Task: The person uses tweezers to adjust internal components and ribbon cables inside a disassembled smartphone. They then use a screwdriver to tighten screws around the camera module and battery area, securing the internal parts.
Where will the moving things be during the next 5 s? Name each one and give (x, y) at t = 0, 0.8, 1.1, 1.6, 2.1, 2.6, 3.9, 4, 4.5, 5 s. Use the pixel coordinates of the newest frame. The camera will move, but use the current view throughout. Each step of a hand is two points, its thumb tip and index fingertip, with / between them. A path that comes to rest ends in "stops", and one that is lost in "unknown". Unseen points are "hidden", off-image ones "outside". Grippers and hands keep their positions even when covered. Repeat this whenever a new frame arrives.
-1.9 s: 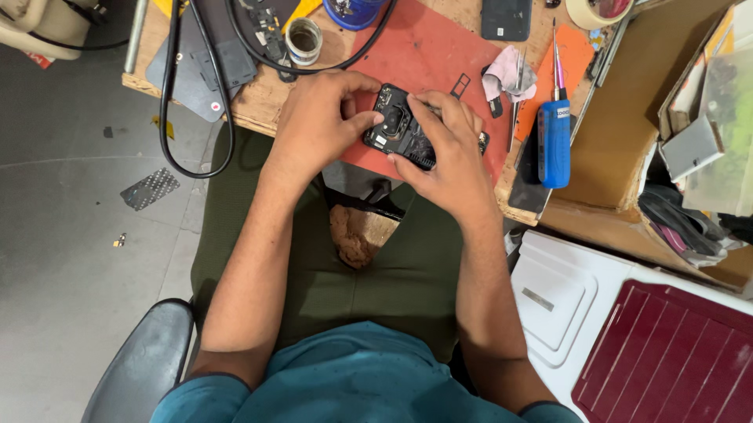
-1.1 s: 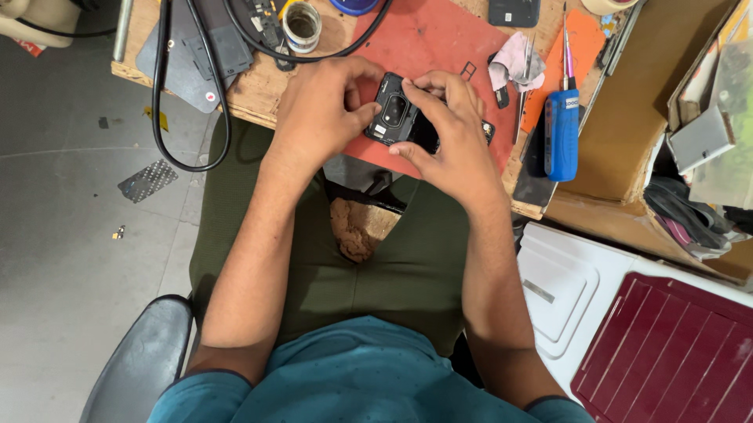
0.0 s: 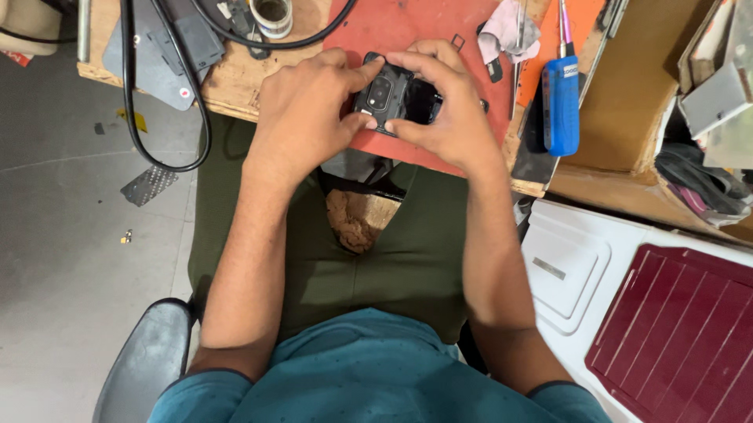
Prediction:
opened black smartphone: (416, 105) (412, 103) (413, 99) (412, 106) (415, 107) (415, 111) (403, 94) (407, 94) (412, 97) (416, 106)
small black speaker module: (493, 69) (493, 69) (493, 69) (493, 69) (493, 69) (493, 69) (493, 69) (493, 69) (497, 34) (462, 45)
left hand: (367, 121)/(379, 64) (378, 126)/(377, 58) (377, 123)/(377, 54) (378, 132)/(382, 50) (373, 133)/(381, 53) (371, 132)/(384, 59) (361, 107)/(386, 62) (361, 108)/(389, 63) (364, 113)/(396, 67) (443, 71)/(453, 19)
right hand: (391, 131)/(391, 62) (393, 134)/(395, 66) (390, 131)/(392, 67) (394, 128)/(400, 65) (387, 117)/(410, 76) (397, 129)/(410, 98) (497, 55)/(508, 51) (495, 54)/(505, 51) (486, 59)/(491, 56) (462, 62)/(458, 63)

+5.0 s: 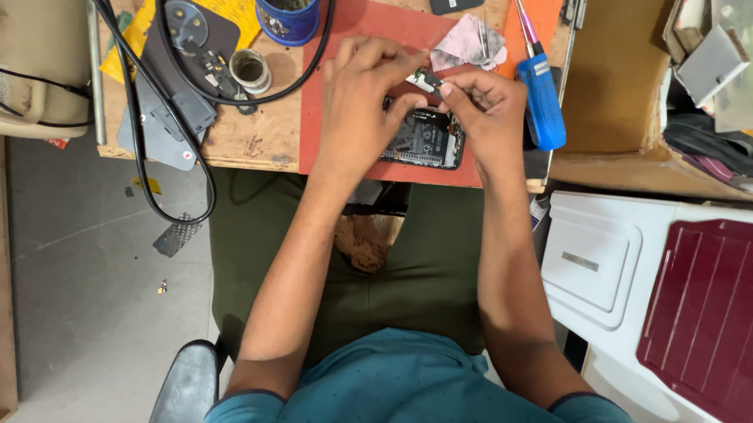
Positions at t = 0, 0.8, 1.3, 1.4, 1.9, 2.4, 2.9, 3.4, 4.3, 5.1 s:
small black speaker module: (428, 82) (432, 83) (470, 100) (468, 106) stops
black and purple precision screwdriver: (531, 38) (531, 38) (531, 38) (531, 38) (532, 49) (518, 34) (534, 56) (610, 43) (450, 104) (395, 138)
blue-handled screwdriver: (541, 101) (541, 101) (541, 101) (541, 101) (541, 101) (541, 101) (533, 112) (521, 110) stops
left hand: (423, 100)/(423, 53) (400, 66)/(397, 65) (402, 81)/(397, 54) (402, 75)/(398, 51) (389, 86)/(402, 71) (394, 88)/(396, 79) (388, 77)/(390, 74) (389, 72)/(389, 70) (403, 93)/(398, 85) (361, 130)/(352, 119)
right hand: (444, 85)/(440, 86) (449, 88)/(447, 86) (488, 105)/(497, 105) (505, 95)/(516, 89) (530, 51)/(537, 42) (524, 34)/(542, 16) (550, 69)/(545, 53) (601, 47)/(622, 44) (416, 93)/(414, 91) (388, 136)/(395, 126)

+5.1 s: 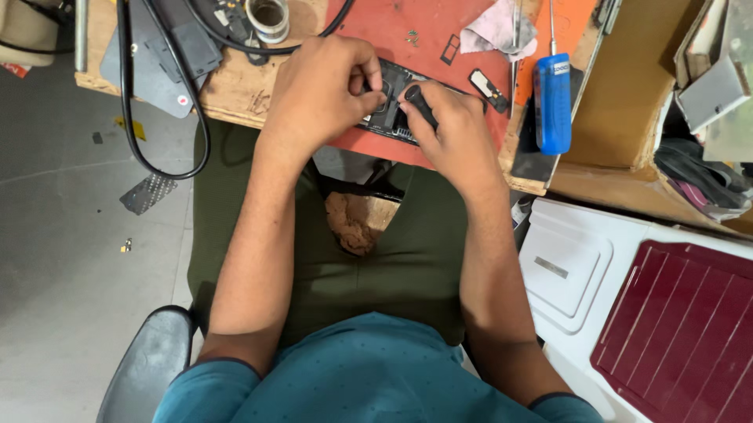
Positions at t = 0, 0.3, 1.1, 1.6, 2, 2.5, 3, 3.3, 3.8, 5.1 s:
opened black smartphone: (392, 103) (391, 104) (412, 104) (417, 104) (414, 105) (407, 109) (404, 103) stops
black and purple precision screwdriver: (420, 105) (417, 107) (514, 114) (547, 131) (554, 108) (467, 77) (456, 77) (457, 78) (455, 79) (432, 82)
left hand: (375, 97)/(367, 83) (376, 99)/(365, 86) (390, 95)/(364, 90) (388, 100)/(365, 84) (389, 97)/(369, 87) (393, 98)/(366, 84) (395, 93)/(370, 83) (394, 91)/(369, 79) (392, 94)/(369, 83) (397, 88)/(368, 79)
right hand: (403, 107)/(412, 97) (400, 107)/(408, 97) (550, 92)/(521, 100) (521, 116)/(548, 119) (516, 102)/(641, 107) (441, 82)/(531, 64) (432, 82)/(513, 63) (433, 82)/(518, 64) (432, 83)/(514, 65) (426, 94)/(470, 60)

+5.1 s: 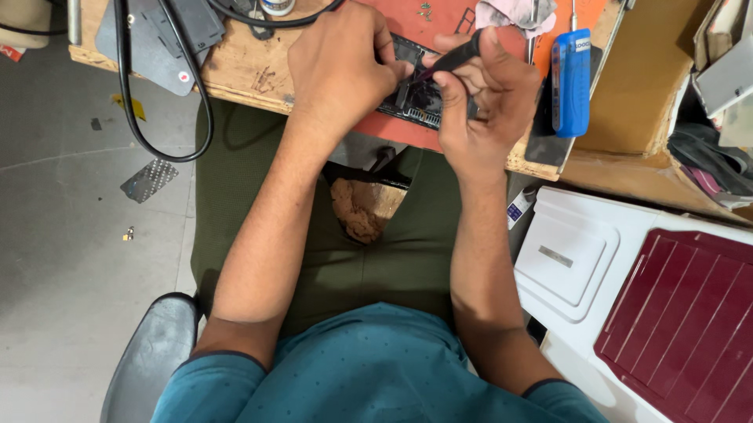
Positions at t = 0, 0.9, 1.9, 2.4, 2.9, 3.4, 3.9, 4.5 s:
right hand: (441, 74)/(490, 36) (432, 75)/(469, 41) (434, 77)/(476, 49) (443, 72)/(466, 46) (433, 83)/(466, 57) (424, 78)/(472, 52) (437, 76)/(463, 51) (440, 79)/(464, 56)

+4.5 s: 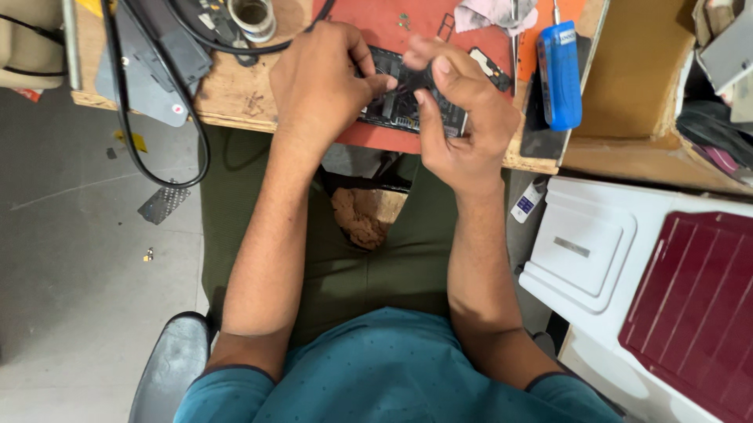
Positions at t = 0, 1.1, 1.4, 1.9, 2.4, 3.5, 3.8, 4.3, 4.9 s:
right hand: (419, 88)/(436, 66) (406, 90)/(429, 74) (404, 91)/(441, 72) (413, 89)/(428, 70) (410, 92)/(437, 68) (411, 86)/(438, 67) (410, 87)/(450, 68) (409, 90)/(434, 76) (416, 81)/(428, 73)

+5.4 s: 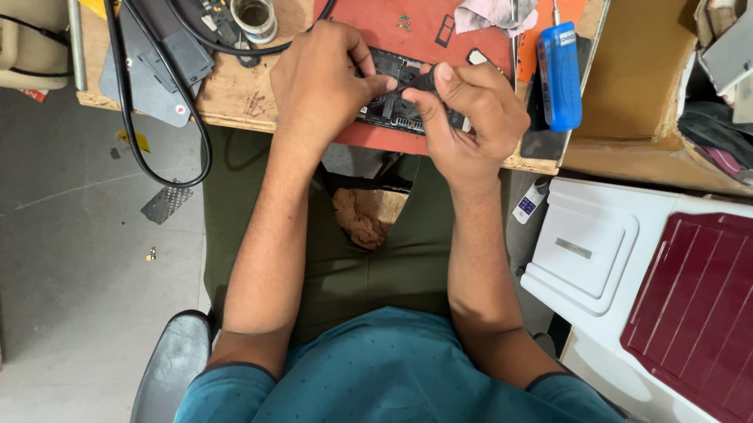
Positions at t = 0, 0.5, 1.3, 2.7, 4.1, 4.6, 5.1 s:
opened black smartphone: (399, 94) (398, 93) (398, 92) (398, 92) (411, 93) (411, 93) (419, 95)
black and purple precision screwdriver: (421, 81) (415, 85) (419, 80) (420, 74) (495, 25) (484, 21) (490, 29)
left hand: (392, 85)/(358, 78) (391, 85)/(358, 79) (392, 84)/(357, 77) (393, 85)/(358, 78) (389, 91)/(355, 76) (394, 70)/(355, 75) (396, 32)/(407, 23)
right hand: (405, 87)/(440, 73) (418, 87)/(429, 73) (412, 83)/(435, 65) (406, 81)/(438, 56) (464, 25)/(556, 14) (456, 19)/(537, 6) (469, 24)/(544, 13)

